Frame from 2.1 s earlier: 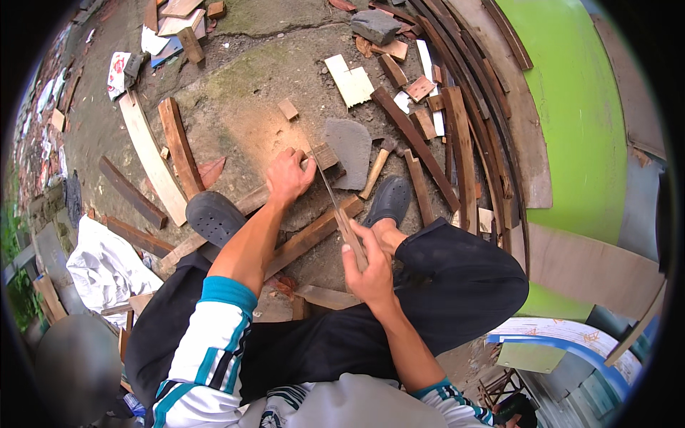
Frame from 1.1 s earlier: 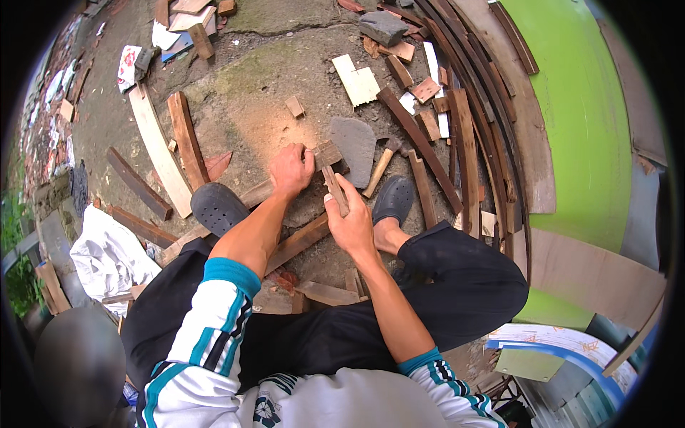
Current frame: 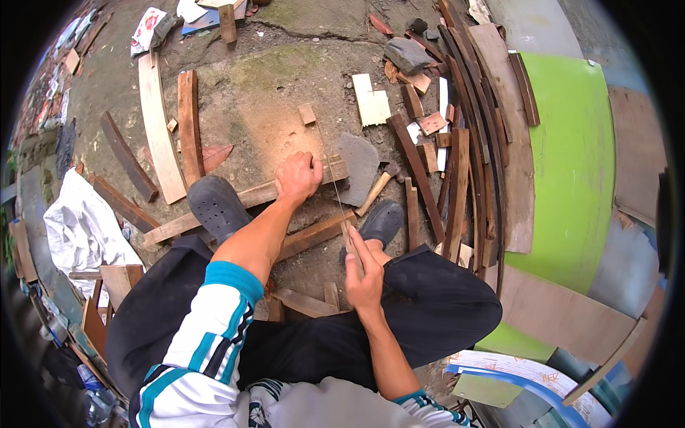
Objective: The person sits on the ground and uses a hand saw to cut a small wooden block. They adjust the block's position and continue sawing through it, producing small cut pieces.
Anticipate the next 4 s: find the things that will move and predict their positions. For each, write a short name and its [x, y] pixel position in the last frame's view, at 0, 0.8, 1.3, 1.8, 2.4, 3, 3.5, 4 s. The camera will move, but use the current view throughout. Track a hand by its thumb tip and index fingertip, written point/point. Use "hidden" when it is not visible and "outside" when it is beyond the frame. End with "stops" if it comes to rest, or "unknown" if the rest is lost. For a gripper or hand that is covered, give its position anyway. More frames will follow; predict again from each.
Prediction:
hand saw with wooden handle: [340, 207] [343, 224] [338, 205] [339, 200] [332, 172] [341, 210] [337, 195] [334, 188]
left hand: [316, 160]/[310, 163] [315, 160]/[309, 162] [313, 161]/[306, 165] [315, 160]/[308, 164] [313, 161]/[305, 163] [301, 194]/[291, 177] stops
right hand: [353, 256]/[353, 226] [351, 268]/[353, 239] [344, 258]/[347, 230] [343, 252]/[349, 224] [335, 216]/[338, 191] [349, 248]/[353, 222] [348, 241]/[352, 217] [345, 230]/[348, 208]

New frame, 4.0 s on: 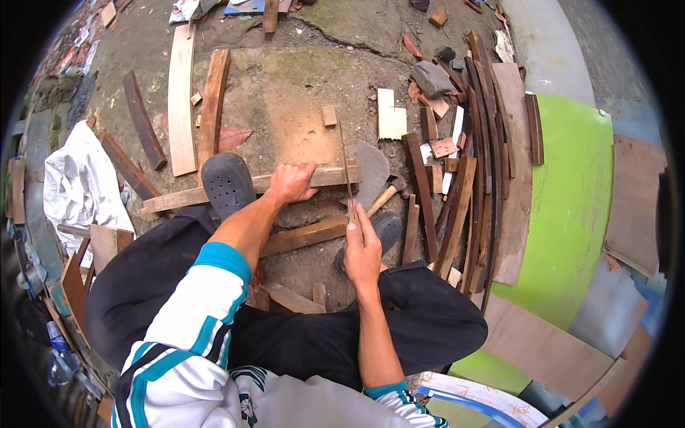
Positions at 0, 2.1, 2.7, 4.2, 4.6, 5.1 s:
hand saw with wooden handle: [349, 187] [345, 194] [352, 224] [352, 172] [371, 257] [427, 238]
long light-brown wooden beam: [261, 184] [253, 184] [253, 181] [258, 180] [254, 180] [272, 175]
left hand: [315, 189]/[308, 172] [308, 190]/[302, 173] [307, 186]/[301, 169] [311, 186]/[304, 169] [312, 183]/[303, 166] [351, 192]/[337, 145]
right hand: [352, 229]/[358, 208] [342, 234]/[351, 213] [346, 270]/[359, 243] [342, 214]/[353, 192] [373, 311]/[382, 286] [418, 287]/[426, 267]

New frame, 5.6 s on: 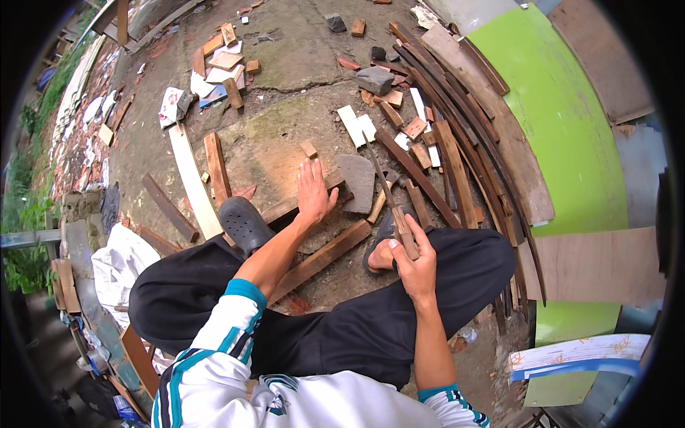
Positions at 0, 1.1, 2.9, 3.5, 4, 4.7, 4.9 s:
hand saw with wooden handle: [389, 196] [345, 217] [337, 206] [333, 185] [335, 192] [337, 196] [335, 197]
left hand: [340, 191]/[323, 163] [318, 209]/[307, 195] [317, 209]/[309, 199] [315, 205]/[307, 195] [313, 201]/[304, 191] [313, 206]/[304, 197] [314, 208]/[305, 196]
right hand: [395, 242]/[409, 218] [359, 272]/[369, 241] [352, 252]/[351, 218] [342, 226]/[341, 194] [343, 231]/[346, 196] [344, 236]/[345, 201] [345, 239]/[346, 205]

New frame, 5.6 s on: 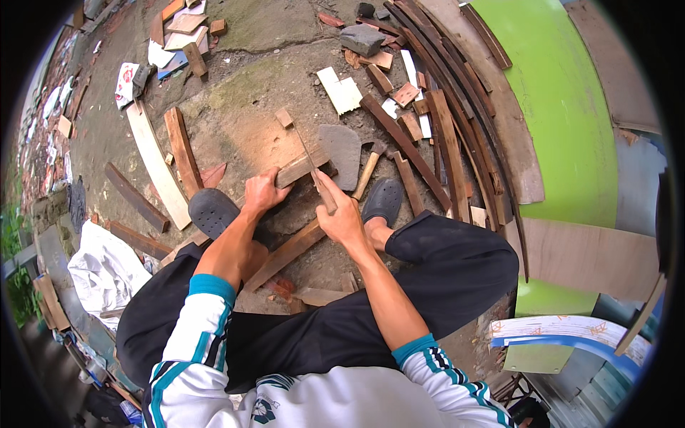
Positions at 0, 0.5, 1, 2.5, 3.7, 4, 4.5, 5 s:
hand saw with wooden handle: [312, 169] [311, 166] [319, 203] [313, 172] [418, 184] [398, 171] [417, 170] [386, 167]
long light-brown wooden beam: [240, 200] [238, 205] [236, 204] [246, 206] [239, 202] [242, 203] [247, 200] [219, 224]
left hand: [288, 187]/[279, 172] [287, 182]/[277, 168] [285, 183]/[275, 171] [294, 188]/[282, 178] [288, 185]/[266, 164] [304, 177]/[270, 149] [317, 189]/[305, 159] [260, 205]/[244, 187]
right hand: [323, 215]/[324, 177] [324, 213]/[324, 176] [334, 250]/[333, 208] [330, 210]/[328, 178] [432, 237]/[433, 200] [413, 219]/[411, 185] [421, 214]/[420, 182] [402, 213]/[397, 180]

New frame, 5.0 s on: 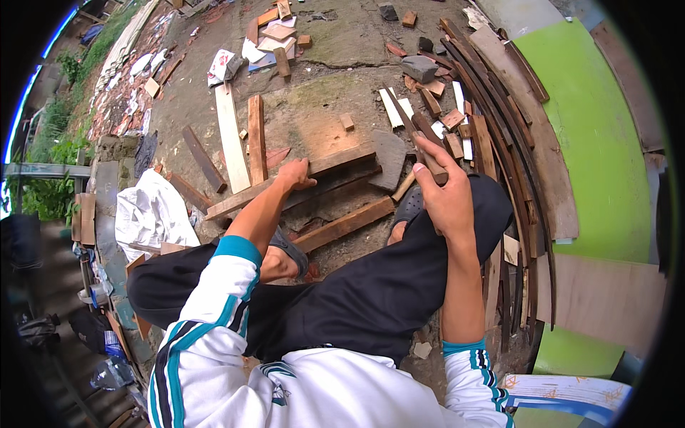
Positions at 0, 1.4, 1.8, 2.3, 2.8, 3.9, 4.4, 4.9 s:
hand saw with wooden handle: [411, 128] [412, 136] [405, 143] [396, 153] [380, 144] [360, 176] stops
long light-brown wooden beam: [273, 183] [273, 190] [280, 181] [277, 186] [274, 187] [295, 174] stops
left hand: [314, 183]/[305, 165] [305, 194]/[310, 163] [303, 190]/[306, 160] [312, 195]/[305, 162] [323, 186]/[309, 162] [346, 158]/[335, 160] stops
right hand: [420, 167]/[421, 144] [427, 175]/[429, 157] [414, 176]/[416, 157] [406, 189]/[411, 164] [391, 168]/[403, 159] [368, 200]/[374, 191] [364, 203]/[371, 193] [363, 200]/[368, 189]

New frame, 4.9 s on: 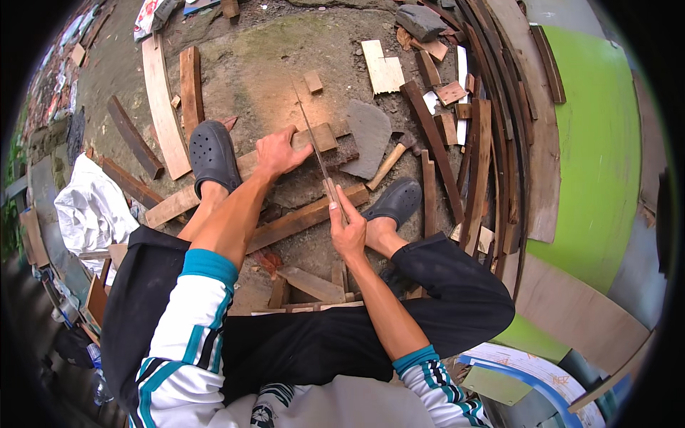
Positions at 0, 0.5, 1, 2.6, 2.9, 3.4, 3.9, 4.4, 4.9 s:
hand saw with wooden handle: [324, 171] [324, 176] [327, 189] [328, 194] [328, 187] stops
right hand: [335, 206]/[341, 187] [333, 213]/[340, 194] [336, 229]/[341, 210] [340, 227]/[344, 213] [339, 223]/[342, 209] [339, 224]/[342, 210] [335, 218]/[339, 205] [335, 224]/[339, 213] [337, 218]/[340, 207]

